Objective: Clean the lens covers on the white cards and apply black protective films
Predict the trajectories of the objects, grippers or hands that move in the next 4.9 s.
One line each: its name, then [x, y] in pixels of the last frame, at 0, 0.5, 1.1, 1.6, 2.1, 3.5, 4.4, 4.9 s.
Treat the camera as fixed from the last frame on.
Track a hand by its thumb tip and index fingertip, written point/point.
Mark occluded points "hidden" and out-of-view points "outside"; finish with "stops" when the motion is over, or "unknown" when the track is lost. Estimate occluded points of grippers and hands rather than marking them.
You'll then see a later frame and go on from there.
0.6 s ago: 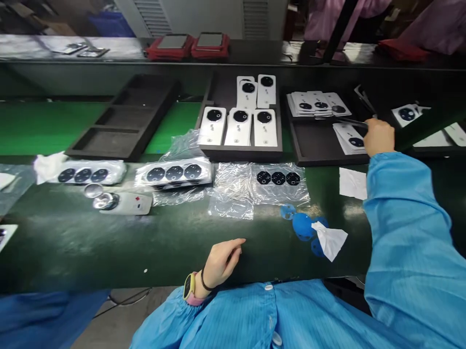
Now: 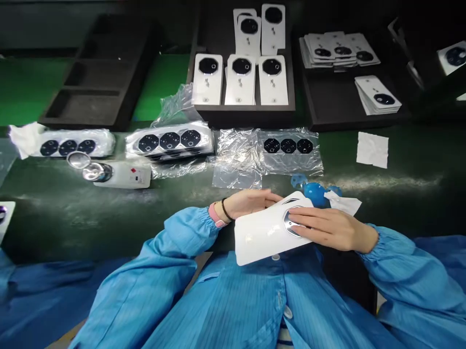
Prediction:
white card with lens cover: hidden [254, 202] [239, 218] [240, 215] [225, 223] stops
white card with lens cover: hidden hidden [260, 224] [266, 211] [266, 219] [255, 223] stops
white card with lens cover: [273, 231] [270, 225] [274, 224] [280, 219] [292, 222] [286, 225] stops
left hand: [276, 192]/[284, 204] [262, 217]/[256, 202] [233, 213]/[221, 187] [246, 234]/[260, 219] [240, 238]/[259, 230] [298, 200]/[299, 185] [307, 204]/[319, 192] [310, 206]/[324, 188]
right hand: [313, 229]/[293, 226] [283, 216]/[288, 190] [275, 209]/[283, 186] [280, 205]/[288, 183] [295, 205]/[300, 187] [354, 223]/[346, 217] [322, 216]/[337, 196] [326, 211]/[331, 193]

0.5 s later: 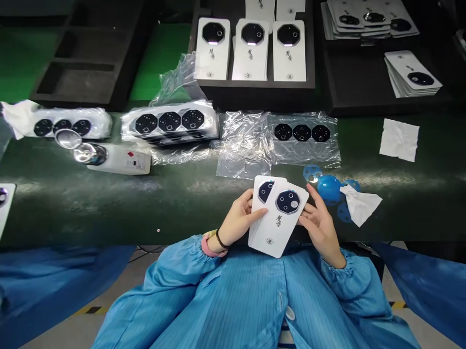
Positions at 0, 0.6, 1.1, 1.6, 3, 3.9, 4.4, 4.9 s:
white card with lens cover: [262, 194] [245, 210] [246, 207] [229, 214] stops
white card with lens cover: hidden [267, 218] [274, 204] [274, 212] [262, 216] stops
white card with lens cover: [279, 219] [282, 218] [289, 213] [303, 217] [296, 219] stops
left hand: [273, 210]/[265, 194] [239, 205]/[227, 175] [253, 228]/[271, 213] [247, 232]/[267, 224] [312, 194]/[313, 177] [323, 198]/[338, 185] [325, 201]/[343, 181] [322, 197]/[341, 179]
right hand: [296, 211]/[302, 182] [287, 203]/[295, 177] [292, 199]/[302, 174] [310, 199]/[315, 179] [377, 222]/[368, 215] [340, 213]/[360, 191] [344, 207]/[352, 187] [349, 206]/[350, 188]

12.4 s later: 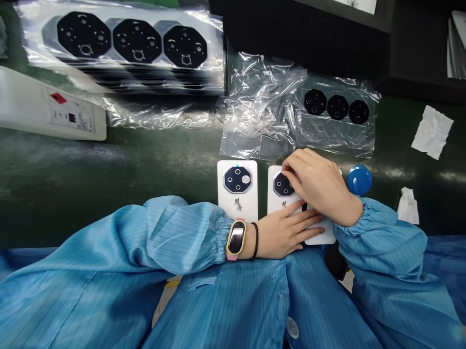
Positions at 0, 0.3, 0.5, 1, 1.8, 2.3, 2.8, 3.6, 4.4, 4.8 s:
right hand: [284, 167]/[285, 172] [284, 167]/[284, 171] [286, 165]/[285, 172] [289, 165]/[287, 176] [289, 166]/[287, 175] [291, 164]/[291, 178] [289, 165]/[287, 178] [288, 168]/[288, 175] [292, 169]/[288, 179] [291, 172]/[288, 181]

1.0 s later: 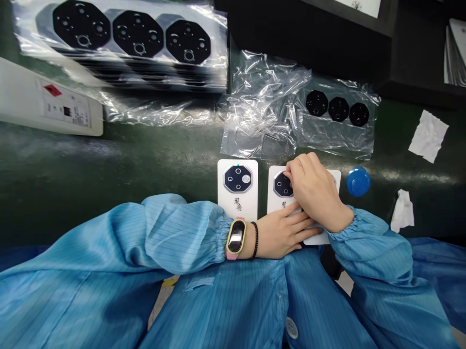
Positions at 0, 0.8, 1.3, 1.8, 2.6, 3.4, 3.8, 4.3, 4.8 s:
thin blue lens film: [283, 184] [283, 184] [283, 184] [283, 184] [283, 184] [283, 184] [284, 185] [282, 185] [303, 211]
right hand: [289, 166]/[287, 176] [290, 167]/[288, 176] [292, 164]/[291, 179] [290, 166]/[287, 179] [289, 168]/[289, 175] [293, 169]/[289, 179] [291, 172]/[288, 181] [295, 188]/[287, 194] [327, 211]/[316, 217]

